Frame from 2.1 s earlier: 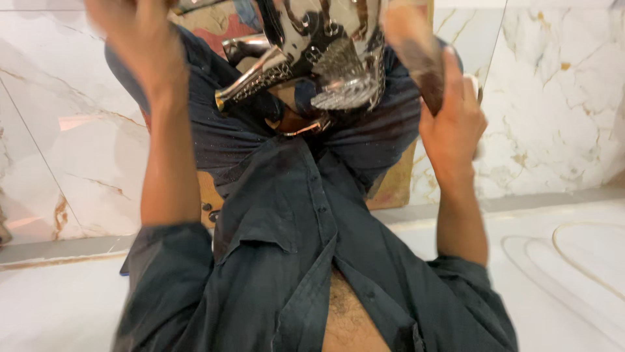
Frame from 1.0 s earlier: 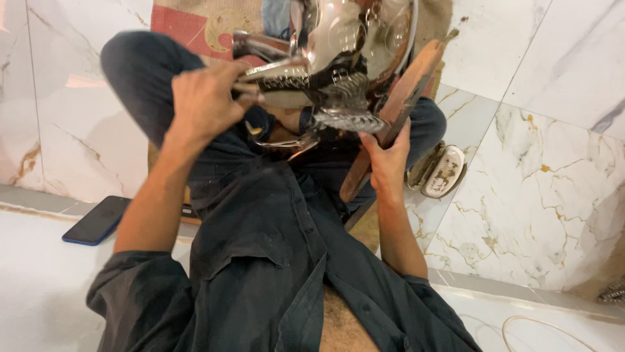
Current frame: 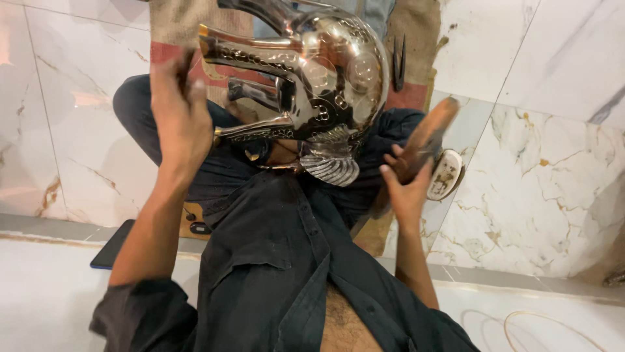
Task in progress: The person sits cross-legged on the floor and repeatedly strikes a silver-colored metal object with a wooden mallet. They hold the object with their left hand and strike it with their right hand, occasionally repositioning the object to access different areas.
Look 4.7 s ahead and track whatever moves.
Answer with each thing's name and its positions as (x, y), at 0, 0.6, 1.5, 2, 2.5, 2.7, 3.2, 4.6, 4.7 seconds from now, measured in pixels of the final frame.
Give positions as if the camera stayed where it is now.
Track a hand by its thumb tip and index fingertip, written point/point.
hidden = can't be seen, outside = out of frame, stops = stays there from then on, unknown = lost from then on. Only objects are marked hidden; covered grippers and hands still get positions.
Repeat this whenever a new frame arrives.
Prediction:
flat wooden mallet stick: (422, 145) (431, 83) (381, 18) outside (407, 4) (430, 14) (494, 40) (515, 42) (556, 66)
small metal chisel: (186, 66) outside (314, 3) (324, 3) outside (374, 5) (414, 18) (399, 16) (411, 23)
left hand: (198, 79)/(194, 59) (365, 28)/outside (336, 22)/(326, 4) (344, 20)/(330, 2) (360, 17)/outside (376, 23)/outside (393, 46)/(401, 29) (386, 39)/(404, 7) (394, 48)/(420, 12)
right hand: (383, 168)/(411, 146) (450, 126)/(460, 65) (499, 22)/(536, 8) (496, 30)/(534, 19) (497, 42)/(536, 33) (505, 48)/(543, 41) (503, 99)/(528, 27) (510, 69)/(557, 41) (511, 89)/(571, 39)

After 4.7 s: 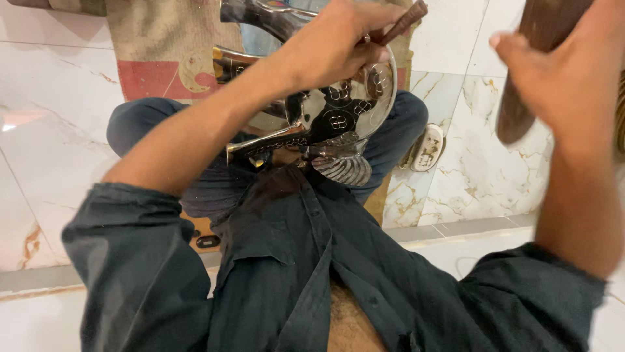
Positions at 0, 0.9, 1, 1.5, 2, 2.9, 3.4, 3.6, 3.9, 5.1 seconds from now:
flat wooden mallet stick: (542, 34) (426, 120) (427, 116) (512, 29) (372, 5) (506, 112) (450, 107) (534, 110) (525, 75) (543, 16)
small metal chisel: (400, 25) (419, 37) (420, 39) (390, 15) (329, 29) (412, 67) (424, 42) (423, 51) (420, 30) (361, 28)
left hand: (387, 51)/(408, 14) (390, 55)/(418, 33) (394, 59)/(421, 39) (381, 38)/(395, 7) (350, 41)/(339, 16) (386, 83)/(413, 70) (395, 59)/(423, 39) (394, 65)/(425, 51) (388, 49)/(410, 38) (368, 45)/(364, 8)
right hand: (502, 61)/(552, 8) (416, 160)/(451, 118) (424, 151)/(451, 108) (494, 77)/(531, 14) (499, 53)/(519, 4) (450, 134)/(524, 113) (428, 149)/(475, 106) (468, 137)/(537, 121) (467, 115)/(532, 72) (527, 54)/(561, 1)

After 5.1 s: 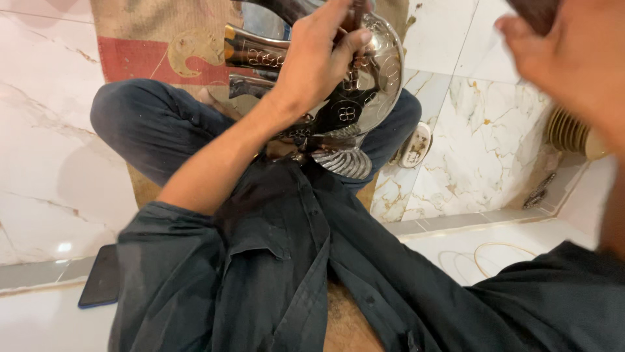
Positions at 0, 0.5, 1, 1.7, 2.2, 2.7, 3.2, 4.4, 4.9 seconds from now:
flat wooden mallet stick: (535, 12) (515, 87) (444, 102) (470, 9) outside (500, 65) (460, 79) hidden hidden
small metal chisel: (357, 15) (409, 44) (411, 24) (379, 4) (348, 14) (393, 43) (389, 13) (300, 44) (303, 34)
left hand: (364, 34)/outside (384, 69)/(399, 49) (383, 50)/(419, 16) (369, 33)/outside (357, 40)/(351, 2) (375, 66)/(394, 38) (375, 42)/outside (323, 45)/(309, 39) (330, 41)/(316, 32)
right hand: (518, 50)/outside (466, 113)/(539, 82) (429, 142)/(463, 99) (515, 68)/outside (490, 12)/outside (481, 97)/(549, 52) (461, 132)/(481, 78) unknown

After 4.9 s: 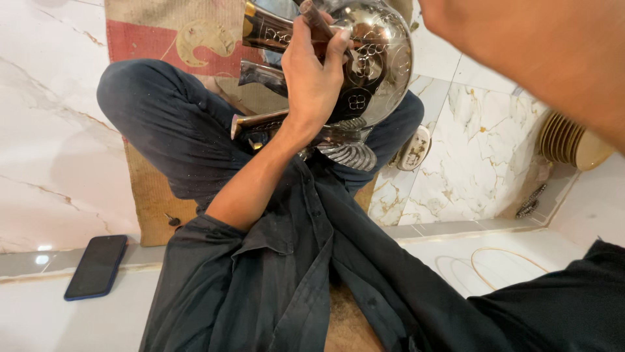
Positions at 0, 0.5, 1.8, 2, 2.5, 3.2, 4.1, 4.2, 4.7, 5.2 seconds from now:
flat wooden mallet stick: hidden outside (542, 42) (468, 22) (414, 25) (312, 31) (543, 79) (521, 77) (461, 87) (539, 21)
small metal chisel: (318, 22) (343, 16) (380, 10) (373, 14) (323, 23) hidden (423, 18) (422, 24) (424, 44) outside
left hand: (344, 32)/(332, 22) (360, 31)/(351, 10) (378, 35)/outside (373, 34)/(378, 2) (344, 34)/(330, 11) (321, 47)/(304, 35) (396, 38)/(437, 15) (394, 41)/(432, 23) (391, 55)/(433, 41) (381, 19)/outside

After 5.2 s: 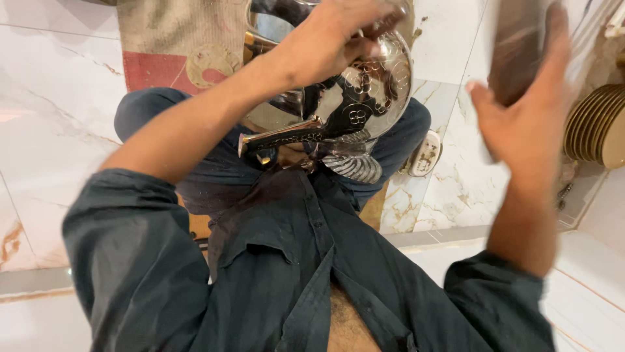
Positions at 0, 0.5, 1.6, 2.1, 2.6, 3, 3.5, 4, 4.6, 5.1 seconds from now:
flat wooden mallet stick: (518, 49) (477, 13) (484, 119) (516, 81) (505, 99) (448, 121) (517, 109) (506, 67) (416, 42) (497, 36)
small metal chisel: (386, 23) (363, 17) (406, 80) (381, 26) (390, 60) (395, 90) (388, 61) (356, 49) (329, 50) (356, 43)
left hand: (374, 52)/(392, 19) (366, 36)/(362, 13) (378, 91)/(419, 75) (381, 56)/(392, 27) (376, 83)/(402, 52) (373, 91)/(402, 76) (373, 80)/(402, 47) (356, 66)/(362, 39) (344, 60)/(331, 41) (362, 58)/(357, 33)
right hand: (480, 95)/(542, 32) (516, 29)/(531, 10) (446, 132)/(497, 113) (465, 126)/(523, 76) (479, 123)/(546, 92) (450, 139)/(504, 131) (453, 125)/(486, 89) (461, 101)/(496, 47) (445, 65)/(458, 39) (482, 72)/(500, 39)

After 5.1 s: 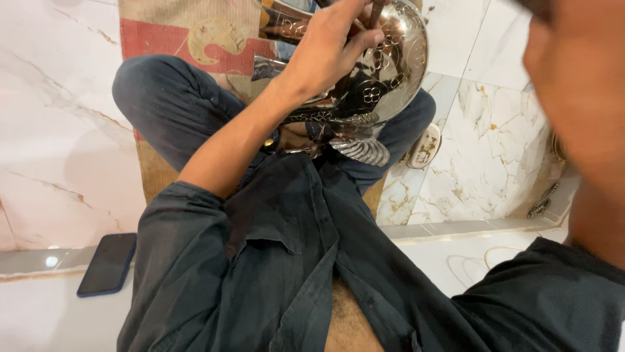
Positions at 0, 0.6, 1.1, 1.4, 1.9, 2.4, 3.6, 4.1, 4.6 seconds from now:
silver metal elephant statue: (363, 78) (363, 78) (363, 78) (363, 78) (363, 78) (363, 78) (374, 65) (360, 52) (382, 61)
flat wooden mallet stick: (535, 7) (543, 64) (532, 151) (538, 142) (440, 119) (380, 179) hidden hidden hidden
small metal chisel: (375, 14) (398, 38) (388, 42) (393, 46) (369, 30) (152, 71) (226, 9) outside outside
left hand: (379, 32)/(377, 1) (383, 57)/(410, 23) (376, 61)/(396, 44) (375, 67)/(398, 41) (366, 36)/(377, 29) (158, 74)/(155, 55) (240, 8)/(243, 15) outside outside
right hand: (513, 48)/(538, 11) (502, 106)/(530, 53) (470, 143)/(546, 159) (484, 134)/(567, 144) (444, 133)/(468, 121) (371, 171)/(392, 162) (345, 113)/(351, 117) (354, 90)/(353, 91) (338, 102)/(345, 95)

